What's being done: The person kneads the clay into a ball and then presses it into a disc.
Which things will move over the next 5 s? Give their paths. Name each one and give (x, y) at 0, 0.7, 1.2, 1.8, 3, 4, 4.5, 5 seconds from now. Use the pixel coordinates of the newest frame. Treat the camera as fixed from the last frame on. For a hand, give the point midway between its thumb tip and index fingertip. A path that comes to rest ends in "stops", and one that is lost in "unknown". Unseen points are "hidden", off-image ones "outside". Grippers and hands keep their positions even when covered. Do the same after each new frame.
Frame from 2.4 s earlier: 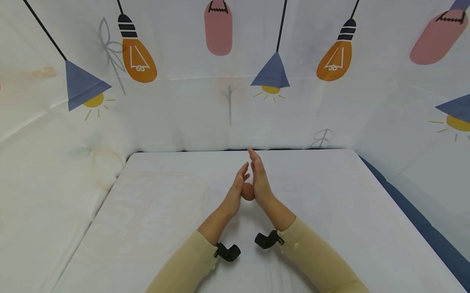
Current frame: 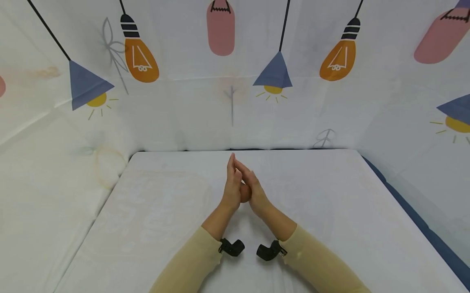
brown clay ball: (245, 193) (255, 192) (247, 193) (243, 192) (243, 194) (250, 191) (242, 193) (241, 197)
left hand: (236, 162) (250, 170) (238, 163) (231, 162) (232, 162) (245, 169) (232, 164) (228, 163)
right hand: (242, 166) (260, 151) (245, 160) (245, 162) (240, 167) (247, 156) (238, 169) (236, 173)

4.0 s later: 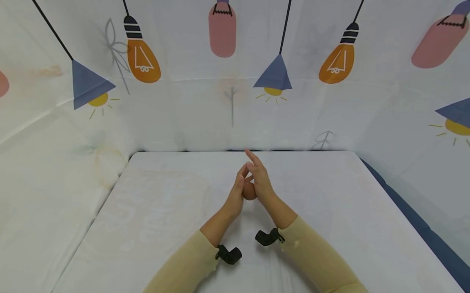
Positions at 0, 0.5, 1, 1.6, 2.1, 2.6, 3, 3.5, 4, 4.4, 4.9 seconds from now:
brown clay ball: (250, 191) (242, 193) (241, 197) (253, 189) (277, 181) (294, 176) (302, 172) hidden hidden hidden hidden
left hand: (245, 169) (232, 164) (229, 163) (226, 165) (212, 166) (203, 169) (204, 174) (201, 182) (204, 186) (205, 186) unknown
right hand: (247, 156) (238, 169) (236, 173) (250, 167) (276, 157) (288, 158) (292, 157) (282, 171) (277, 183) (271, 184) (272, 185)

